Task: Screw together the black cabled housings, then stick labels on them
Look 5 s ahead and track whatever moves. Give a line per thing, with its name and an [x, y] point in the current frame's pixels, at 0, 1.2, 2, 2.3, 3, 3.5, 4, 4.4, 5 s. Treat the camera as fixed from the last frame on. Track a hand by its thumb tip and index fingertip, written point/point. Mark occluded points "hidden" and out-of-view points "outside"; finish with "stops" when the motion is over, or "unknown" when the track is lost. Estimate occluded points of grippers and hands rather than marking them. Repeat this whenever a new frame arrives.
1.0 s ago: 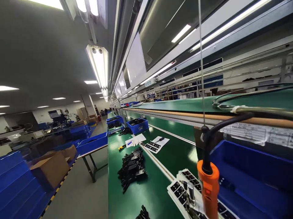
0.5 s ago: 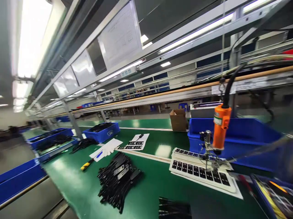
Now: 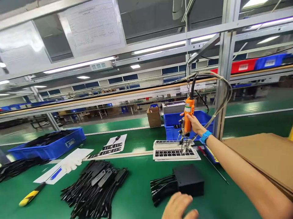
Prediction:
orange electric screwdriver: [189, 116] [204, 107] [198, 117] [200, 116] [201, 120] [210, 100] [208, 121] [211, 124] [194, 97]
right hand: [185, 115]/[181, 116] [203, 106]/[195, 108] [196, 117]/[188, 118] [197, 118]/[189, 120] [199, 124]/[190, 126] [209, 103]/[195, 108] [207, 125]/[197, 126] [210, 130]/[199, 131] [196, 103]/[183, 106]

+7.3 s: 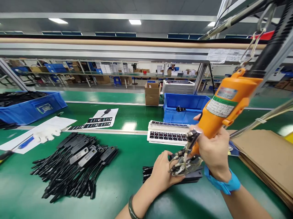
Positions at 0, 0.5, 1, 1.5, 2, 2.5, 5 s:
orange electric screwdriver: [220, 111] [223, 120] [278, 102] [250, 114] [248, 125] [277, 110] hidden
black cabled housing: [186, 167] [185, 167] [152, 152] stops
left hand: [183, 177]/[181, 162] [184, 179]/[181, 165] [147, 161]/[147, 146] [182, 184]/[179, 159] [181, 185]/[180, 166] [181, 187]/[181, 166] unknown
right hand: [194, 125]/[195, 120] [192, 132]/[196, 130] [244, 107]/[254, 99] [245, 119]/[224, 114] [217, 134]/[220, 131] [250, 121]/[236, 113] unknown

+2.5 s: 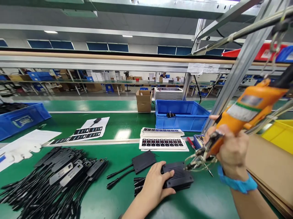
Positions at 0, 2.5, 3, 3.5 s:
orange electric screwdriver: [240, 114] hidden hidden [189, 106]

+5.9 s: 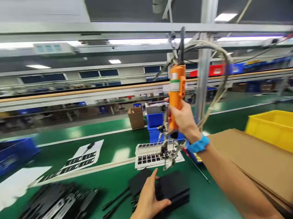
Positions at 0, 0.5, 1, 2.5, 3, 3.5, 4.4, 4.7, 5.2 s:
orange electric screwdriver: [176, 97] [188, 101] [190, 97] hidden hidden hidden [183, 124] [180, 129] [180, 134]
black cabled housing: [173, 184] [167, 180] [170, 183] [170, 183] [137, 177] [131, 181] [142, 178] stops
left hand: [163, 202]/[156, 170] [159, 193]/[159, 198] [167, 202]/[159, 179] [168, 198]/[160, 175] [127, 182]/[144, 187] [121, 184]/[136, 191] [170, 214]/[165, 185] [169, 214]/[167, 189] outside/[167, 191]
right hand: [165, 105]/[164, 100] [178, 109]/[178, 105] [178, 108]/[178, 105] unknown

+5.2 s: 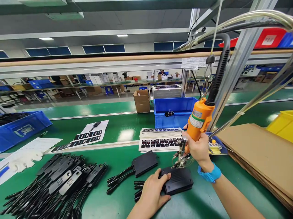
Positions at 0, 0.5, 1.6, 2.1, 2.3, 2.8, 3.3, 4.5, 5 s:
orange electric screwdriver: [197, 124] [236, 88] [211, 128] [203, 110] [196, 120] [192, 124] [224, 102] [212, 120] [213, 119]
black cabled housing: [177, 179] [176, 169] [175, 168] [193, 177] [193, 177] [191, 177] [195, 177] [194, 176] [206, 181]
left hand: [169, 202]/[169, 176] [175, 188]/[170, 166] [170, 190]/[171, 168] [191, 198]/[187, 172] [191, 196]/[187, 172] [191, 196]/[187, 173] [191, 195]/[188, 173] [182, 165]/[184, 159] [204, 174]/[201, 179]
right hand: [182, 132]/[185, 130] [208, 107]/[207, 99] [192, 135]/[195, 133] [199, 113]/[189, 109] [191, 123]/[183, 121] [186, 130]/[181, 130] [216, 113]/[201, 109] [202, 128]/[193, 121] [210, 123]/[190, 121]

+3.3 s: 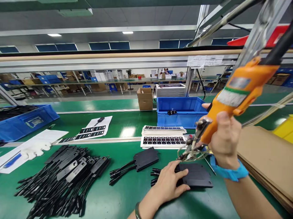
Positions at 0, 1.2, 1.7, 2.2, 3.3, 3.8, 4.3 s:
orange electric screwdriver: [229, 101] [215, 119] [216, 117] [210, 123] [210, 131] [220, 134] [245, 104]
black cabled housing: [195, 175] [194, 173] [203, 176] [205, 181] [192, 177] [167, 164] [148, 154]
left hand: [191, 192]/[188, 171] [183, 162]/[185, 156] [205, 170]/[201, 176] [201, 171]/[199, 173] [188, 185]/[189, 172] unknown
right hand: [220, 111]/[204, 107] [205, 126]/[196, 120] [213, 121]/[193, 118] [206, 126]/[188, 122] [191, 141]/[193, 140] [198, 143]/[199, 141] [222, 117]/[219, 109]

